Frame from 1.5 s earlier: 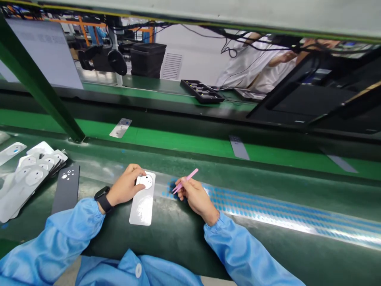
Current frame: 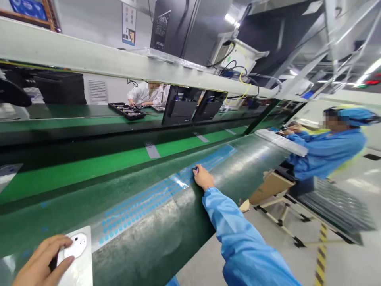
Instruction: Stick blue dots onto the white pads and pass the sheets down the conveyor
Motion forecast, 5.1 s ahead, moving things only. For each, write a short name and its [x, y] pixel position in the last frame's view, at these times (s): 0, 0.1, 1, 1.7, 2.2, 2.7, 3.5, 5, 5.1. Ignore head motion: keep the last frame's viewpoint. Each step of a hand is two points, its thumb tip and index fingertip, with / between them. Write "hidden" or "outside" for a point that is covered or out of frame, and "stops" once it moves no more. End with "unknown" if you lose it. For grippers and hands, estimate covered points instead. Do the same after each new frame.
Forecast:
pink tweezers: [196, 169] [194, 168] [111, 210] [110, 211] [101, 203] [100, 202] [108, 189] [130, 196] [125, 203]
white sheet with round pad: hidden [76, 266] [96, 260] [101, 264] [104, 263] [105, 268] [70, 212] [31, 180] [31, 180]
white sheet with round pad: [152, 150] [152, 150] [152, 150] [152, 150] [152, 150] [152, 150] [152, 150] outside outside
blue dot sticker: hidden hidden hidden [101, 236] [89, 233] [89, 231] [101, 211] [121, 222] [115, 230]
right hand: [194, 171]/[193, 167] [195, 169]/[194, 165] [98, 223]/[108, 220] [97, 223]/[106, 225] [88, 214]/[97, 217] [87, 211]/[96, 215] [102, 188]/[108, 198] [122, 201]/[129, 206] [114, 209]/[123, 212]

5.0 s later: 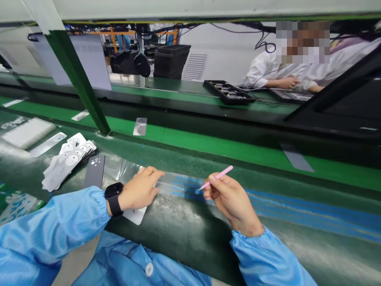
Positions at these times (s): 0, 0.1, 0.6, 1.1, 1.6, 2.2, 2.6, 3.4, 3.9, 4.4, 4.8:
pink tweezers: [215, 178] [208, 180] [166, 166] [168, 167] [168, 168] [168, 169] [167, 168] [158, 192] [158, 192] [173, 180] [174, 121]
white sheet with round pad: [138, 205] [139, 203] [144, 197] [143, 192] [143, 190] [143, 189] [142, 189] [141, 189] [138, 189] [130, 195] [148, 125]
blue dot sticker: [197, 192] [189, 193] [153, 182] [155, 182] [155, 182] [155, 182] [156, 182] [155, 183] [157, 180] [159, 177] hidden
left hand: [157, 190]/[165, 177] [152, 196]/[161, 177] [154, 198]/[154, 174] [156, 200]/[157, 178] [156, 199]/[155, 181] [156, 200]/[153, 185] [155, 199]/[154, 188] [155, 200]/[153, 183] [156, 200]/[153, 181] [160, 186]/[159, 170] [80, 154]/[74, 147]
right hand: [208, 177]/[207, 185] [198, 178]/[198, 186] [156, 167]/[160, 174] [158, 169]/[161, 177] [158, 169]/[160, 176] [158, 170]/[160, 176] [158, 170]/[160, 175] [160, 190]/[154, 186] [160, 191]/[155, 186] [162, 183]/[162, 176] [165, 127]/[169, 128]

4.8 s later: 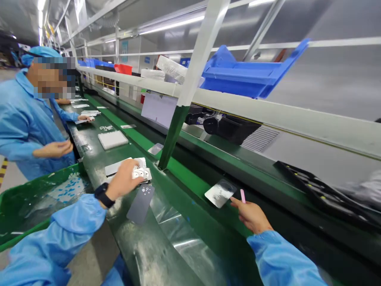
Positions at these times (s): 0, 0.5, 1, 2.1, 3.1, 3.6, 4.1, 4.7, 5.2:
pink tweezers: [243, 197] [240, 221] [287, 262] [258, 281] [269, 285] [236, 268] [238, 268] [236, 267] [235, 267]
white sheet with round pad: [221, 192] [220, 181] stops
white sheet with round pad: [126, 173] [120, 181] [120, 170] outside outside outside stops
blue dot sticker: hidden hidden hidden [229, 278] [233, 285] [209, 275] stops
left hand: [143, 178]/[142, 170] [120, 186]/[122, 172] [122, 167]/[119, 164] [195, 269]/[210, 263] [196, 273]/[210, 266] [196, 275]/[208, 265] stops
right hand: [227, 197]/[232, 201] [225, 220]/[225, 218] [259, 257]/[259, 254] [238, 268]/[237, 278] [248, 268]/[246, 281] [220, 257]/[221, 269] stops

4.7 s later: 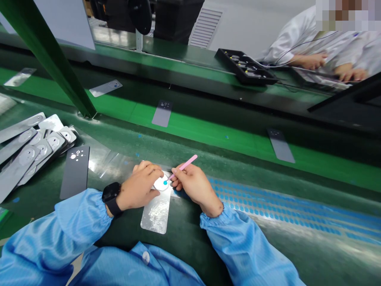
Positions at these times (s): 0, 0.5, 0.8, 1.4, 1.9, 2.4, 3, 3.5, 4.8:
pink tweezers: [183, 167] [182, 167] [182, 167] [198, 170] [165, 195] [167, 195] [179, 166] [201, 109] [235, 166]
white sheet with round pad: [157, 203] [156, 203] [158, 203] [159, 206] [153, 208] [151, 211] [153, 207] [170, 93] [170, 93]
white sheet with round pad: [163, 114] [163, 114] [163, 114] [163, 114] [163, 114] [163, 114] [163, 114] [119, 96] [148, 172]
blue dot sticker: [165, 183] [166, 183] [167, 182] hidden hidden hidden [161, 175] [146, 96] [146, 96]
left hand: [156, 190]/[163, 181] [156, 191]/[162, 181] [156, 191]/[163, 185] [157, 192]/[164, 185] [157, 191]/[162, 176] [159, 190]/[161, 180] [159, 178]/[164, 165] [122, 106]/[113, 98] [135, 175]/[140, 169]
right hand: [170, 168]/[172, 176] [171, 169]/[171, 176] [171, 170]/[171, 174] [185, 170]/[182, 176] [173, 193]/[162, 184] [172, 192]/[163, 183] [167, 174]/[166, 164] [190, 117]/[193, 116] [232, 160]/[217, 164]

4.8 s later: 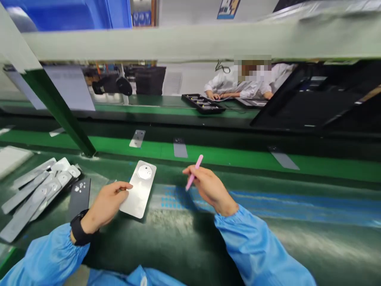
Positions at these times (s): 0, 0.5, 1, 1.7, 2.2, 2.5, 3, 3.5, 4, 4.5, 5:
pink tweezers: [194, 172] [174, 183] [174, 185] [164, 186] [164, 187] [165, 187] [164, 187] [164, 187] [161, 206] [153, 220] [153, 214]
white sheet with round pad: [139, 189] [145, 224] stops
blue dot sticker: hidden hidden [160, 196] [149, 202] [149, 202] [149, 202] [149, 201] [150, 202] hidden hidden hidden
left hand: [128, 191]/[132, 189] [141, 217]/[143, 208] [153, 224]/[154, 205] [154, 225]/[151, 206] [154, 224]/[152, 206] [154, 224]/[151, 207] [153, 224]/[152, 207] [152, 222]/[154, 212] [153, 222]/[152, 209] [157, 218]/[151, 204] [155, 224]/[151, 201]
right hand: [188, 168]/[185, 174] [163, 187]/[167, 190] [163, 187]/[169, 193] [156, 191]/[158, 197] [156, 192]/[157, 197] [156, 192]/[157, 196] [156, 193]/[157, 197] [155, 194]/[156, 197] [164, 205]/[156, 205] [160, 218]/[153, 210] [158, 217]/[154, 212]

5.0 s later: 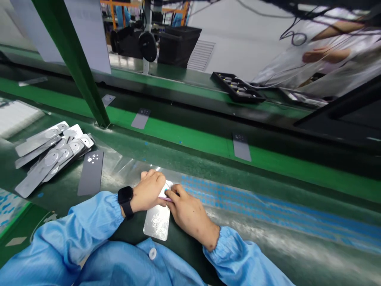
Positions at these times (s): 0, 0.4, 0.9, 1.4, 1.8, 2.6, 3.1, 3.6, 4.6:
pink tweezers: [165, 199] [187, 152] [203, 128] [235, 156] [198, 179] [194, 180] [182, 174] stops
white sheet with round pad: [158, 211] [170, 178] [168, 122] stops
white sheet with round pad: [141, 118] [141, 118] [135, 110] [141, 111] [162, 209] stops
blue dot sticker: hidden [174, 160] [171, 118] [171, 118] [171, 118] [171, 118] hidden hidden hidden
blue dot sticker: hidden hidden hidden hidden hidden [180, 195] [170, 192] stops
left hand: [165, 207]/[164, 186] [160, 168]/[158, 159] [140, 117]/[135, 114] [128, 114]/[132, 109] [153, 201]/[156, 195] [165, 206]/[167, 189] [166, 206]/[168, 189] [166, 205]/[166, 190] [164, 204]/[167, 195]
right hand: [169, 202]/[165, 196] [174, 156]/[172, 155] [195, 135]/[197, 135] [230, 149]/[215, 157] [182, 180]/[187, 182] [182, 181]/[186, 187] [172, 177]/[174, 183] [172, 177]/[174, 183] [172, 180]/[173, 182]

